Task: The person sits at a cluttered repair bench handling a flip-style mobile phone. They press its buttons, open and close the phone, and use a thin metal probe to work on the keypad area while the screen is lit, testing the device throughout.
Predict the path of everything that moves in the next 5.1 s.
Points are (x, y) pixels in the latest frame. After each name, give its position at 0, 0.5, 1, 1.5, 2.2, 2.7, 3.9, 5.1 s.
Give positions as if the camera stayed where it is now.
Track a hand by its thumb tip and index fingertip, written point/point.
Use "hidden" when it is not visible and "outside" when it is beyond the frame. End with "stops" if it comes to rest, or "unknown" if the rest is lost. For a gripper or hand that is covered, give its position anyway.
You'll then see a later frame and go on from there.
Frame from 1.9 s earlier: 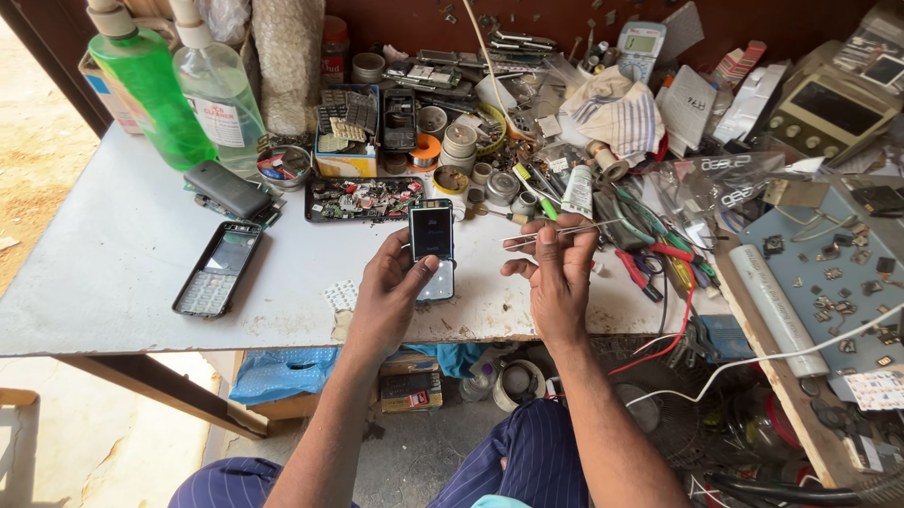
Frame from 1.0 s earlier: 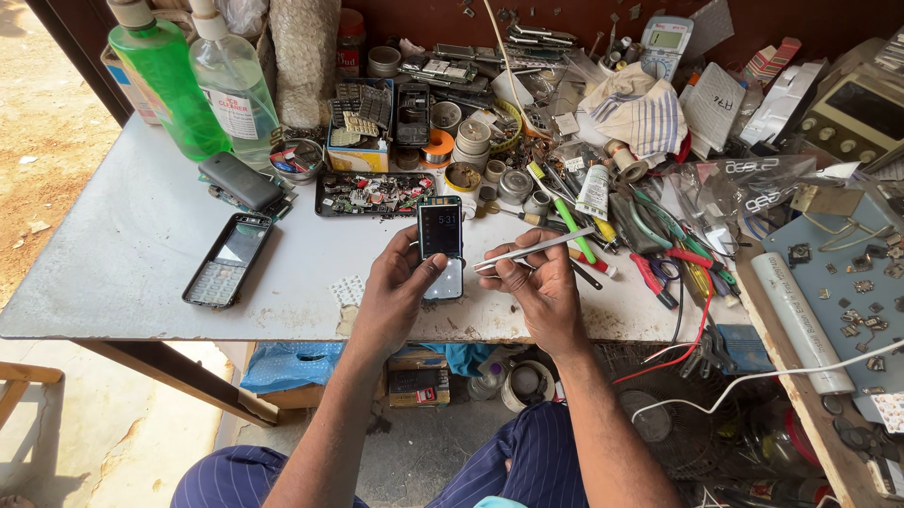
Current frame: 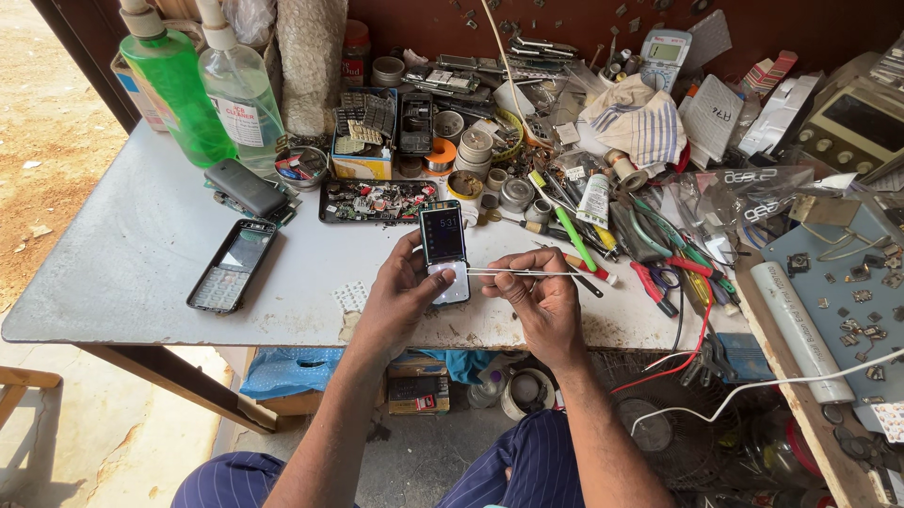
thin silver metal tweezers: (525, 272) (513, 292) stops
right hand: (505, 278)/(512, 266) (484, 293)/(494, 288) stops

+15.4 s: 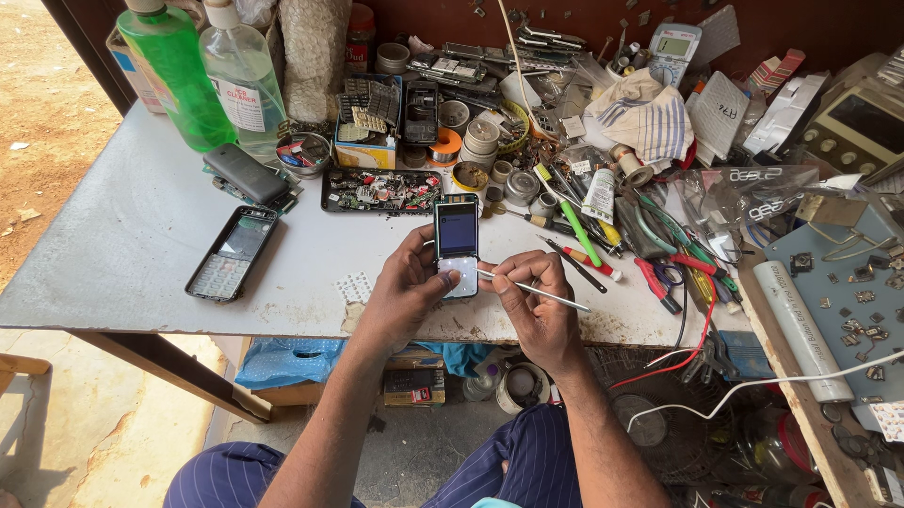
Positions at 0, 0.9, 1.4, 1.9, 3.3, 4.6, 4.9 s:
thin silver metal tweezers: (533, 289) (533, 289) (534, 289) (533, 290) (536, 290) (515, 301) (515, 298)
right hand: (500, 282)/(510, 275) (503, 283)/(511, 274) (502, 282)/(512, 276) (502, 282)/(510, 275) (505, 283)/(515, 276) (484, 293)/(498, 289) (483, 292)/(498, 287)

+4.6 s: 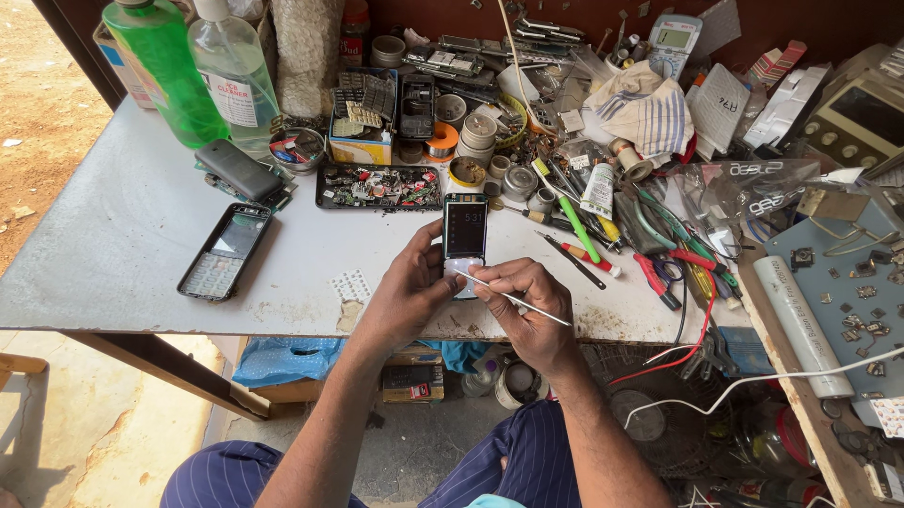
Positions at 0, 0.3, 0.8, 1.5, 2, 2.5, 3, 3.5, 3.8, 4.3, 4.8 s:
small keypad phone without front casing: (465, 247) (467, 248) (464, 248) (451, 236) (450, 235) (453, 236) stops
thin silver metal tweezers: (513, 298) (513, 295) (511, 294) (525, 287) (523, 286) (528, 287) (526, 286) (521, 290) (512, 295) (507, 293) (517, 290)
right hand: (481, 291)/(495, 286) (480, 289)/(495, 284) (478, 288)/(493, 284) (494, 281)/(506, 273) (495, 279)/(507, 272) (498, 278)/(508, 271) (496, 279)/(508, 272) (491, 284)/(503, 278) (479, 291)/(494, 284) (477, 290)/(492, 283) (487, 286)/(500, 280)

